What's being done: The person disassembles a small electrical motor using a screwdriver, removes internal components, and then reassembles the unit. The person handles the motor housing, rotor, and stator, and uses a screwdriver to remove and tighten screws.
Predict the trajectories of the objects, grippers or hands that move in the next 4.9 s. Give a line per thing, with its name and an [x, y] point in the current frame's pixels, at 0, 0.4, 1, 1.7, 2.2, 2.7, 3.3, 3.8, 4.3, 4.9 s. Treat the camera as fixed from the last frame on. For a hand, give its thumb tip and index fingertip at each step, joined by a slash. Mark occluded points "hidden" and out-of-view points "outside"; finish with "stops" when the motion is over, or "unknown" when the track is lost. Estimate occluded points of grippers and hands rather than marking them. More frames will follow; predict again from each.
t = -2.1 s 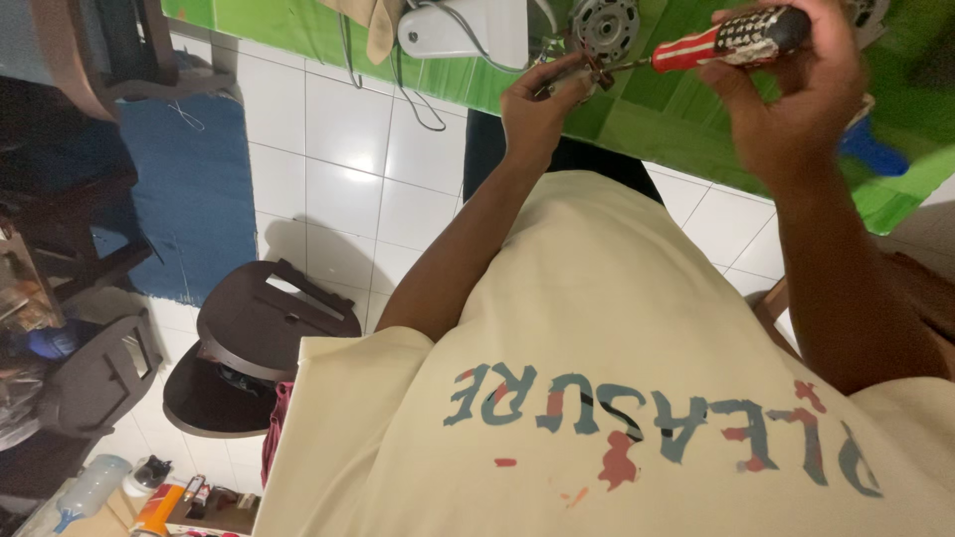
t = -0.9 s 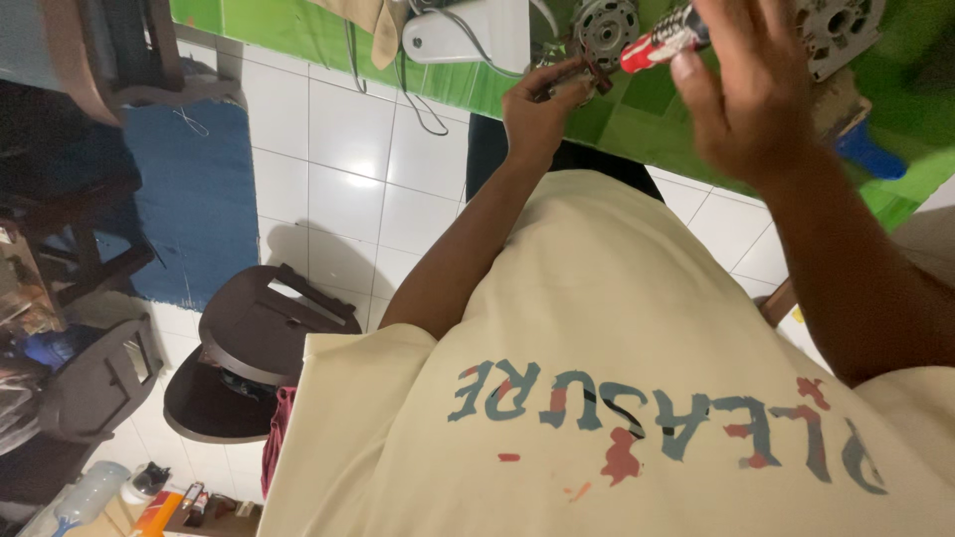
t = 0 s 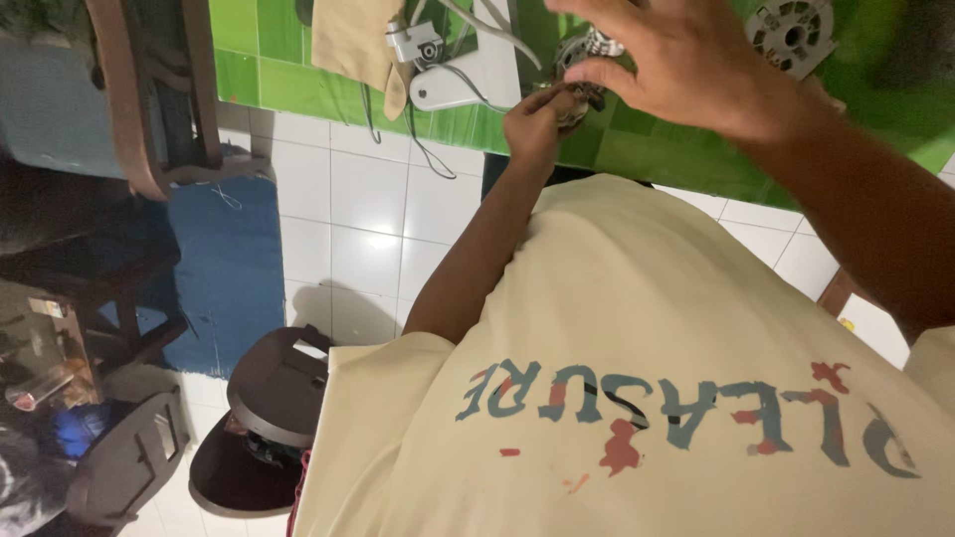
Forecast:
red flag-pattern screwdriver: [600, 45] [608, 41] [618, 28] [613, 34] [615, 47] [612, 36] [614, 34] [628, 32] [783, 41] [760, 82]
small black pull switch unit: [575, 106] [573, 107] [584, 100] [586, 100] [590, 105] [585, 100] [585, 99] [598, 83] [590, 101] [617, 100]
left hand: [568, 97]/[566, 87] [562, 95]/[574, 84] [571, 88]/[581, 80] [574, 89]/[583, 82] [576, 91]/[586, 86] [574, 89]/[582, 82] [573, 82]/[585, 80] [602, 85]/[593, 69] [588, 90]/[576, 76] [585, 91]/[601, 77]
right hand: [582, 73]/[583, 14] [599, 36]/outside [600, 31]/outside [581, 26]/outside [583, 36]/outside [586, 25]/outside [592, 28]/outside [612, 14]/outside [825, 41]/[822, 36] [773, 104]/[759, 60]

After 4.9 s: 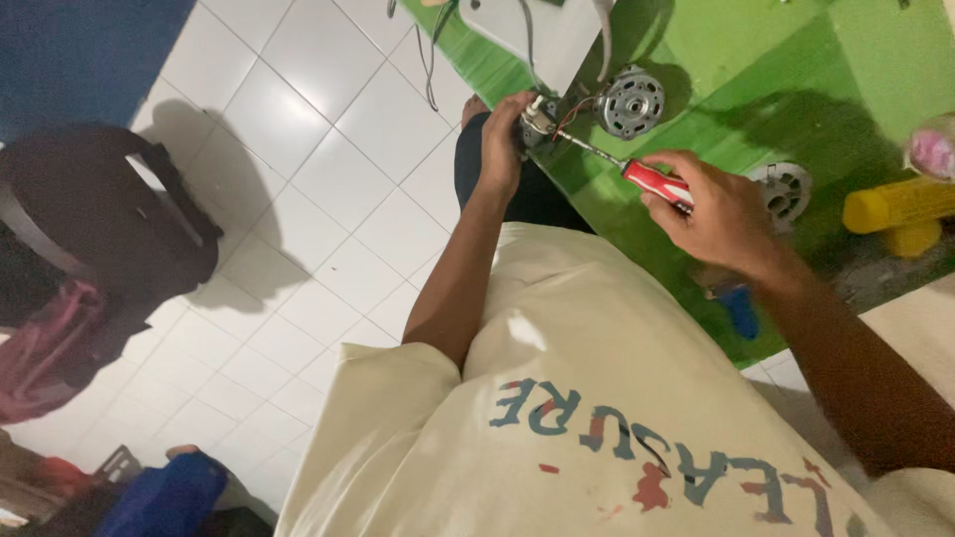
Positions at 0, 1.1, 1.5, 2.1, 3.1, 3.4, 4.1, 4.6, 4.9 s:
red flag-pattern screwdriver: [645, 176] [642, 164] [642, 168] [640, 164] [646, 150] [651, 149] [668, 131] [672, 130] [663, 133]
small black pull switch unit: [537, 124] [554, 131] [558, 133] [561, 131] [567, 128] [568, 130] [578, 132] [575, 132] [566, 130]
left hand: [514, 99]/[533, 94] [518, 76]/[530, 103] [523, 75]/[535, 102] [535, 73]/[536, 100] [546, 66]/[541, 100] [546, 65]/[550, 94] [548, 71]/[555, 109] [542, 67]/[549, 111] [530, 70]/[543, 112]
right hand: [645, 200]/[652, 158] [654, 181]/[643, 150] [654, 184]/[638, 156] [660, 187]/[637, 161] [652, 158]/[661, 126] [666, 168]/[680, 112] [709, 107]/[716, 61] [707, 106]/[719, 59] [684, 144]/[698, 110]

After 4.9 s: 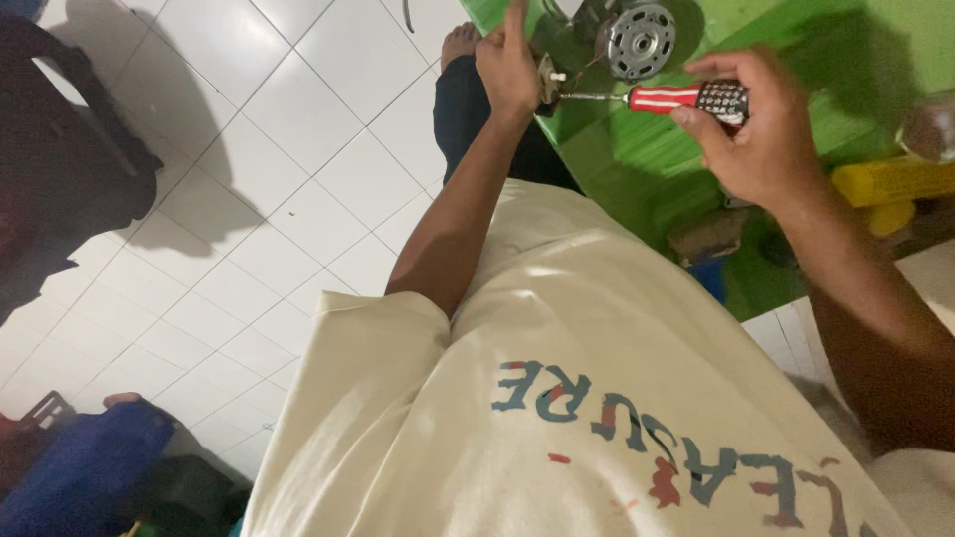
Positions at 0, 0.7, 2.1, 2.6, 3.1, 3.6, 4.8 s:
red flag-pattern screwdriver: [657, 98] [615, 150] [709, 125] [620, 95] [620, 95] [620, 95] [620, 105]
small black pull switch unit: [548, 84] [539, 96] [548, 77] [568, 91] [567, 131] [568, 102] [568, 102]
left hand: [515, 7]/[524, 60] [523, 19]/[537, 51] [522, 33]/[522, 37] [538, 42]/[527, 60] [498, 119]/[492, 92] [505, 6]/outside [486, 4]/outside
right hand: [680, 115]/[700, 76] [627, 175]/[626, 136] [697, 147]/[723, 122] [571, 102]/[559, 90] [564, 117]/[574, 99] [548, 156]/[569, 143] [613, 143]/[644, 135]

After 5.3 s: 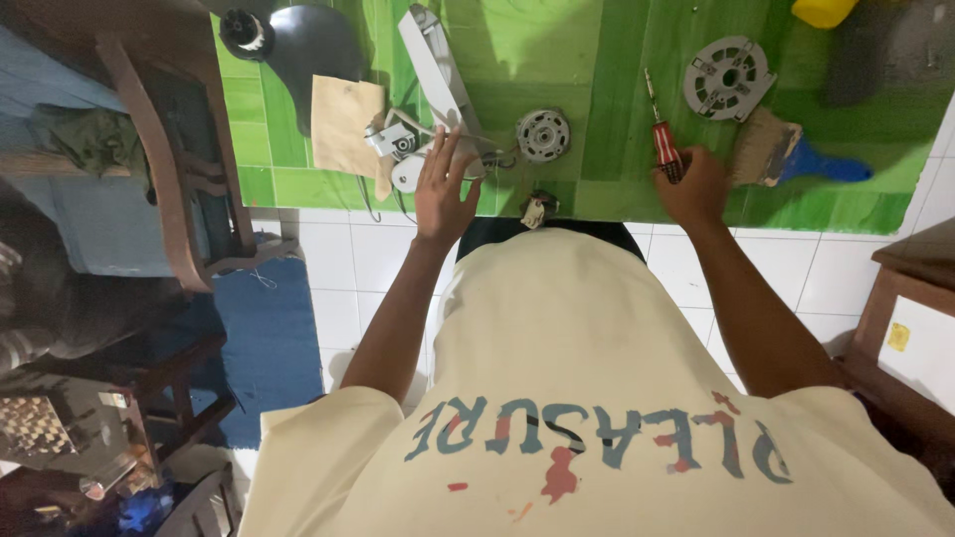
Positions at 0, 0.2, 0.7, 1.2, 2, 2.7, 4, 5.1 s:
red flag-pattern screwdriver: [662, 137] [609, 100] stops
small black pull switch unit: [537, 209] [537, 209] [537, 209] [538, 168] [540, 161] [556, 144] [546, 130] [559, 163]
white plastic fan bracket: [445, 101] [485, 71] stops
small white speed switch: [394, 140] [394, 140] [394, 140] [394, 140] [394, 140] [394, 140] [394, 140] [352, 103]
left hand: [477, 180]/[474, 160] [485, 178]/[480, 154] [491, 189]/[481, 166] [553, 187]/[518, 163] [550, 175]/[517, 169] [554, 162]/[531, 156] [432, 133]/[418, 128] [340, 116]/[319, 86]
right hand: [658, 172]/[682, 160] [696, 127]/[710, 126] [766, 9]/outside [758, 23]/[755, 7] [771, 33]/[765, 27] [764, 27]/[767, 23] [565, 121]/[575, 112] [580, 158]/[583, 153]

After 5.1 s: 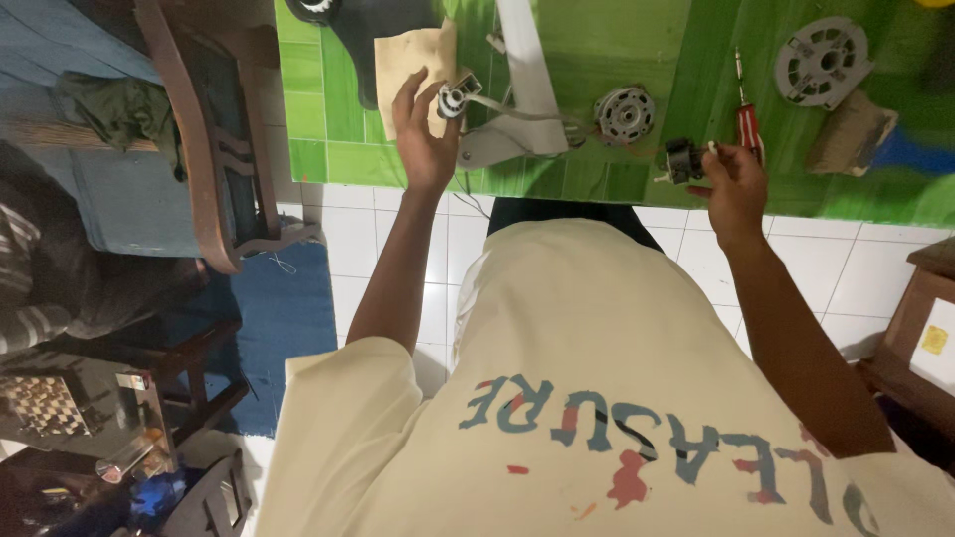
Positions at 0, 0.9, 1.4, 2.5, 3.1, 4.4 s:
small black pull switch unit: [683, 161] [718, 107] [751, 75] [660, 100] [618, 51] [640, 74]
white plastic fan bracket: [530, 90] [551, 84] [551, 85] [623, 0] stops
small white speed switch: [455, 98] [506, 111] [520, 97] [564, 8] stops
left hand: [455, 113]/[441, 82] [505, 113]/[505, 88] [523, 112]/[515, 76] [640, 139]/[616, 79] [654, 48]/[609, 35] [660, 79]/[618, 58]
right hand: [708, 156]/[708, 149] [749, 94]/[753, 87] [780, 72]/[785, 65] [681, 91]/[683, 80] [783, 88]/[821, 53] outside

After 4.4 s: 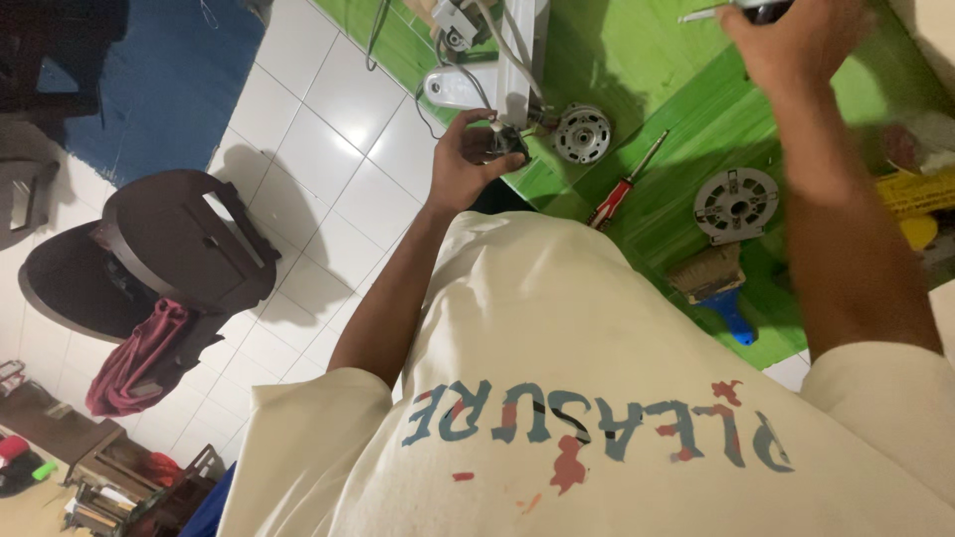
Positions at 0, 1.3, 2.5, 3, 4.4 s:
small black pull switch unit: [506, 143] [527, 162] hidden hidden hidden
round metal motor stator housing: [580, 134] [580, 134] [575, 131] [556, 122] [494, 124]
rotor with shaft and gearbox cover: [758, 9] [737, 64] [712, 85] [722, 70] [503, 142]
left hand: [518, 160]/[495, 114] [510, 176]/[527, 145] [566, 160]/[583, 110] [561, 180]/[558, 96] [453, 142]/[486, 91]
right hand: [737, 28]/outside [719, 93]/[762, 53] [691, 110]/[743, 67] [696, 100]/[752, 57] [495, 171]/[512, 147]

